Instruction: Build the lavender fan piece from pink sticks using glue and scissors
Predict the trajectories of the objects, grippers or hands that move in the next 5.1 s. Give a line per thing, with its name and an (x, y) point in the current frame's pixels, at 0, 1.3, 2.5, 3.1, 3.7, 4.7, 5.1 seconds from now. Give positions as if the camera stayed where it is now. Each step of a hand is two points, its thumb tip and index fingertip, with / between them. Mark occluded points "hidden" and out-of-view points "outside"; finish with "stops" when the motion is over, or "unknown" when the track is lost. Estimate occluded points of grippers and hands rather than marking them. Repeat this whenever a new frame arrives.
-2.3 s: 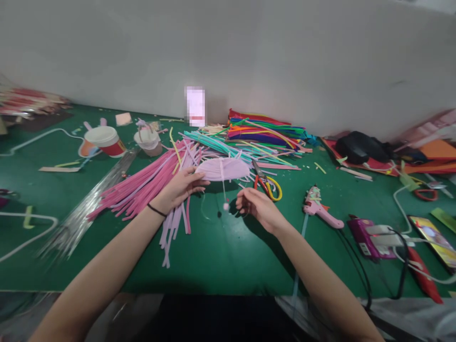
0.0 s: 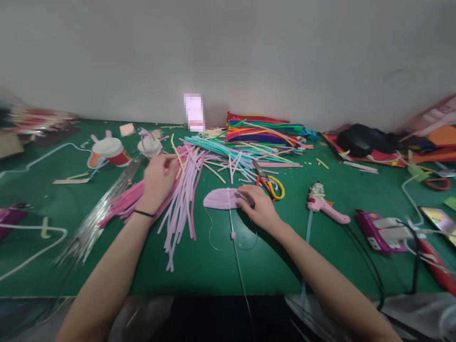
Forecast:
lavender fan piece on wire stem: (227, 199) (226, 199) (226, 198) (226, 198) (226, 199) (229, 189) (226, 185)
single lavender pipe cleaner: hidden hidden (255, 149) (309, 135) (317, 171) (282, 181) (281, 180)
left hand: (175, 164)/(176, 163) (229, 159)/(227, 158) (264, 146)/(262, 143) (219, 149)/(220, 144) (241, 189)/(229, 190) (226, 193)/(230, 182) (217, 186)/(227, 176)
right hand: (241, 200)/(236, 192) (243, 198)/(237, 194) (250, 145)/(250, 145) (320, 126)/(310, 131) (349, 149)/(325, 161) (308, 159)/(294, 170) (295, 164)/(284, 174)

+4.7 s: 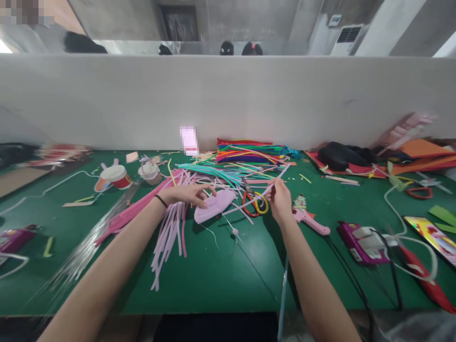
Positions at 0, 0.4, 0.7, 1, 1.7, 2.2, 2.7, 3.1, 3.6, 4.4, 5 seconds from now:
single lavender pipe cleaner: (261, 196) (260, 195) (260, 195) (251, 204) (245, 204) (239, 203) (226, 211) (225, 212) (222, 213) (221, 210) (232, 215)
left hand: (209, 209)/(216, 199) (204, 204)/(215, 194) (206, 204)/(216, 200) (207, 215)/(212, 211) (203, 217)/(205, 217) (204, 220)/(206, 223) (196, 206)/(197, 208) (188, 211)/(189, 210) (188, 212)/(190, 213) (199, 203)/(200, 204) (204, 213)/(204, 209)
right hand: (279, 175)/(271, 185) (269, 180)/(263, 190) (263, 183)/(259, 193) (254, 190)/(252, 200) (253, 189)/(250, 198) (238, 200)/(239, 202) (228, 213)/(224, 213) (227, 215)/(223, 215) (225, 215)/(220, 215) (222, 211)/(219, 213) (219, 220)/(216, 220)

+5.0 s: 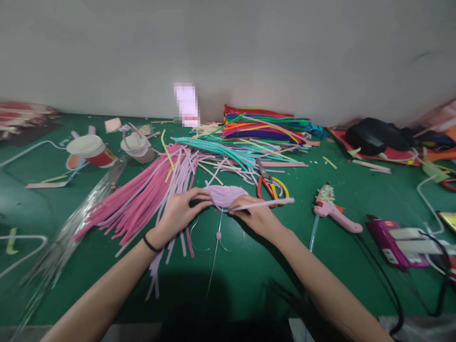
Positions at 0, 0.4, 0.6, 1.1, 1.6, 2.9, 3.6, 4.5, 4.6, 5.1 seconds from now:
lavender fan piece on wire stem: (225, 196) (223, 195) (224, 194) (223, 194) (222, 194) (226, 194) (225, 193) (228, 180) (229, 181) (219, 179)
single lavender pipe cleaner: (247, 206) (241, 197) (239, 192) (232, 188) (228, 182) (210, 203) (199, 201) (203, 201) (199, 198) (196, 200)
left hand: (212, 203)/(211, 197) (213, 205)/(218, 203) (213, 204)/(216, 203) (213, 202)/(213, 204) (218, 204)/(220, 203) (222, 206)/(221, 191) (220, 204)/(219, 203) (211, 200)/(205, 194) (209, 198)/(203, 193) (206, 194)/(203, 177)
right hand: (231, 212)/(227, 212) (232, 206)/(226, 204) (231, 206)/(227, 202) (231, 204)/(228, 203) (230, 203)/(227, 202) (225, 208)/(220, 205) (227, 202)/(227, 202) unknown

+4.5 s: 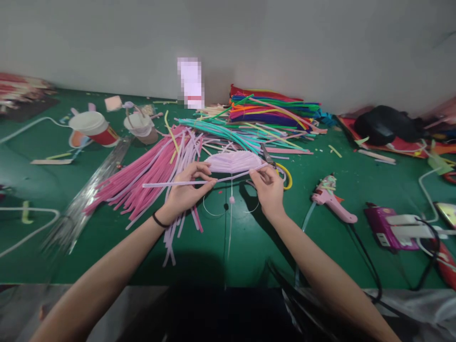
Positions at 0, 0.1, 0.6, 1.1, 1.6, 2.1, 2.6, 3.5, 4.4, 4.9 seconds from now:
lavender fan piece on wire stem: (233, 162) (234, 163) (225, 161) (215, 166) (213, 172) (212, 171) (220, 169) (239, 168) (236, 170) (233, 171)
single lavender pipe cleaner: (207, 181) (204, 179) (201, 180) (182, 177) (176, 180) (175, 179) (177, 182) (199, 168) (199, 184) (221, 155)
left hand: (215, 181)/(210, 175) (214, 179)/(208, 174) (211, 174)/(208, 158) (202, 169)/(202, 160) (203, 173)/(204, 163) (205, 173)/(204, 162) (207, 174)/(208, 161) (184, 167)/(187, 163) (208, 178)/(209, 167) (204, 175)/(203, 165)

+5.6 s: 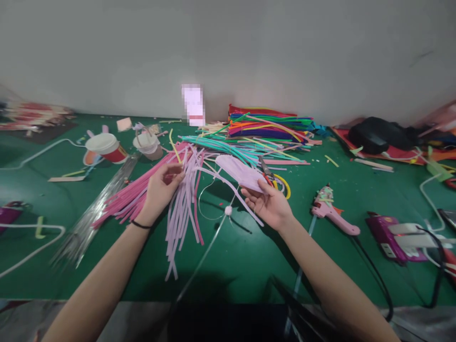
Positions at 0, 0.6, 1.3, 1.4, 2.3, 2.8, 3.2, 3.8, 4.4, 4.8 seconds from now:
lavender fan piece on wire stem: (241, 174) (223, 182) (223, 181) (223, 182) (211, 183) (207, 182) (209, 185) (228, 185) (224, 186) (224, 187)
single lavender pipe cleaner: (215, 176) (205, 196) (207, 196) (209, 198) (196, 190) (193, 191) (197, 195) (193, 190) (197, 190) (198, 191)
left hand: (187, 176)/(182, 170) (216, 203)/(211, 211) (214, 206)/(212, 211) (216, 207)/(212, 213) (214, 196)/(213, 204) (212, 194)/(210, 202) (215, 197)/(215, 207) (220, 189)/(230, 174) (240, 197)/(248, 184) (242, 195)/(249, 184)
right hand: (257, 182)/(249, 180) (239, 193)/(230, 189) (240, 191)/(233, 188) (239, 191)/(232, 188) (232, 203)/(228, 204) (237, 202)/(232, 205) (237, 196)/(238, 201) (249, 195)/(250, 201) (254, 197)/(253, 198) (257, 195)/(254, 195)

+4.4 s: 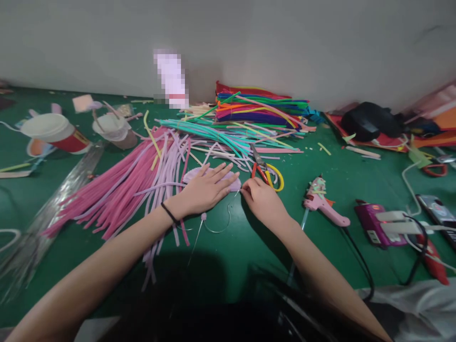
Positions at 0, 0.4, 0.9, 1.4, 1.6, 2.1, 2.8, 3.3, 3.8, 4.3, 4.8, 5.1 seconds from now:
left hand: (230, 190)/(238, 176) (232, 188)/(239, 175) (232, 190)/(242, 175) (235, 193)/(242, 179) (234, 194)/(241, 180) (235, 194)/(241, 176) (232, 188)/(240, 178) (234, 194)/(241, 178) (230, 213)/(237, 193) (232, 211)/(238, 193) (229, 207)/(238, 192) (231, 208)/(237, 191)
right hand: (245, 189)/(244, 191) (248, 187)/(245, 187) (250, 188)/(244, 187) (246, 185)/(238, 185) (242, 185)/(234, 184) (243, 195)/(239, 187) (241, 189)/(239, 189) (243, 189)/(241, 190) (244, 194)/(239, 186) (240, 189)/(237, 187) (244, 185)/(243, 187) (243, 184)/(243, 185)

